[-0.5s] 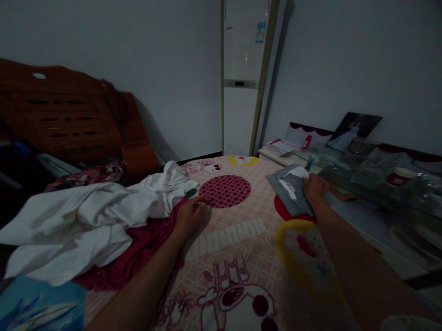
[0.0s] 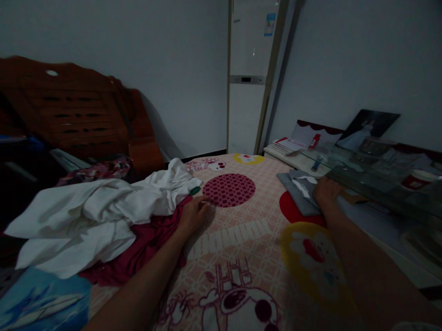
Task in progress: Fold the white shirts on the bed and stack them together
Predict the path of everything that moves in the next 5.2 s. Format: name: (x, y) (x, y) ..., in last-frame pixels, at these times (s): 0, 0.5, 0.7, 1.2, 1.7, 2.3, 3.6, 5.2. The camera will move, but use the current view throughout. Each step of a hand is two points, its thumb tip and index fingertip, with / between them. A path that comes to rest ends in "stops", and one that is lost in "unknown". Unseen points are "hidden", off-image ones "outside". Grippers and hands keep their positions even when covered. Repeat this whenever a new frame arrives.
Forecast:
white T-shirt with black lettering: (114, 200) (114, 200) (114, 200) (114, 200) (125, 202) (152, 206) (242, 211) (233, 208)
left hand: (208, 204)/(210, 198) (204, 206)/(209, 200) (200, 206)/(206, 199) (171, 196)/(178, 188) (120, 201)/(125, 188) (217, 213)/(230, 206) (234, 253)/(241, 225) (199, 194)/(199, 200)

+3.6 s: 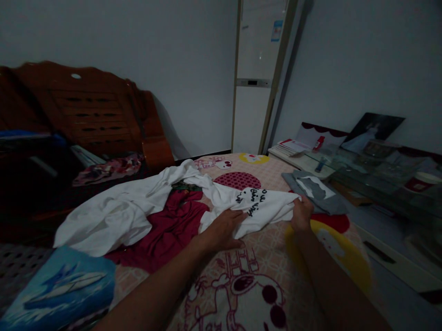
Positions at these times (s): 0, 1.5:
left hand: (242, 242)/(248, 217) (210, 188)/(210, 193)
right hand: (294, 197)/(291, 195) (283, 195)/(280, 194)

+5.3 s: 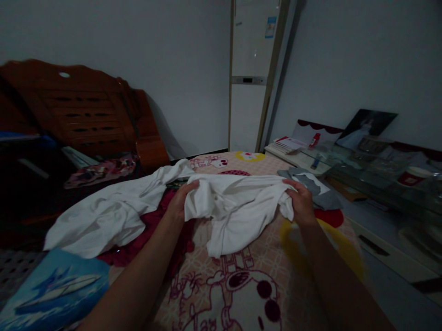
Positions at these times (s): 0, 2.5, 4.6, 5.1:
white T-shirt with black lettering: (238, 204) (240, 214) (245, 203) (244, 202)
left hand: (199, 180)/(203, 179) (189, 200)/(187, 202) (197, 197)/(196, 193) (198, 201)/(194, 202)
right hand: (284, 189)/(283, 178) (290, 204)/(297, 205) (289, 183)/(291, 187) unknown

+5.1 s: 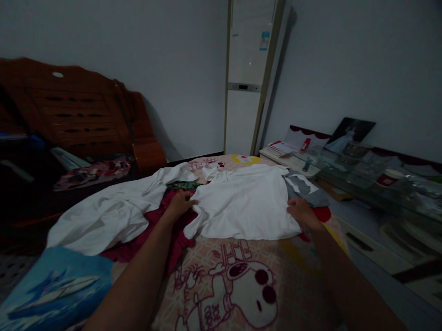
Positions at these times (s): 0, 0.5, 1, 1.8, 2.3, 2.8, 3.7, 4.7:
white T-shirt with black lettering: (242, 202) (255, 204) (257, 204) (256, 210) (257, 210) (255, 209) (254, 214) (258, 209)
left hand: (197, 202)/(193, 203) (202, 209)/(199, 206) (203, 204)/(200, 206) (198, 212)/(197, 212) (214, 198)/(221, 193) (196, 187)/(191, 176) (211, 167)/(211, 167) (196, 190)/(198, 186)

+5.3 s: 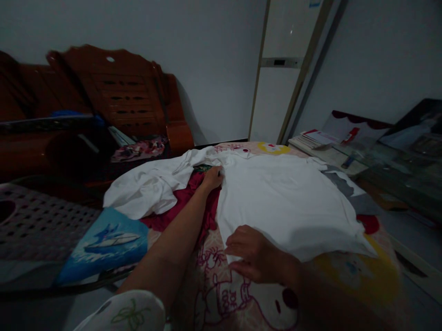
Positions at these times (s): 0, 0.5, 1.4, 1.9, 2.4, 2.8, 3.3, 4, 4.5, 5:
white T-shirt with black lettering: (285, 204) (285, 204) (272, 202) (266, 196) (265, 198) (264, 198) (264, 198) (266, 199) (271, 200) (276, 201)
left hand: (221, 177)/(222, 169) (220, 172)/(223, 166) (223, 175)/(226, 165) (293, 241)/(296, 244) (306, 260)/(311, 257) (314, 249)/(313, 249) (309, 253)/(316, 257) (317, 254)/(327, 255) unknown
right hand: (230, 266)/(227, 260) (226, 250)/(224, 253) (230, 249)/(224, 237) (342, 203)/(346, 207) unknown

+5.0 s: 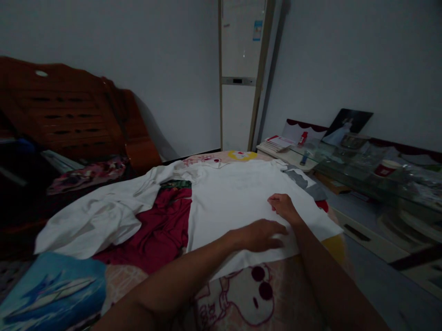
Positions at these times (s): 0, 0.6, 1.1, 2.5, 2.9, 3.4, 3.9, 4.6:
left hand: (280, 244)/(289, 235) (192, 185)/(193, 185) (191, 186)/(195, 183) stops
right hand: (270, 201)/(268, 203) (224, 235)/(221, 237) (222, 239)/(220, 239) stops

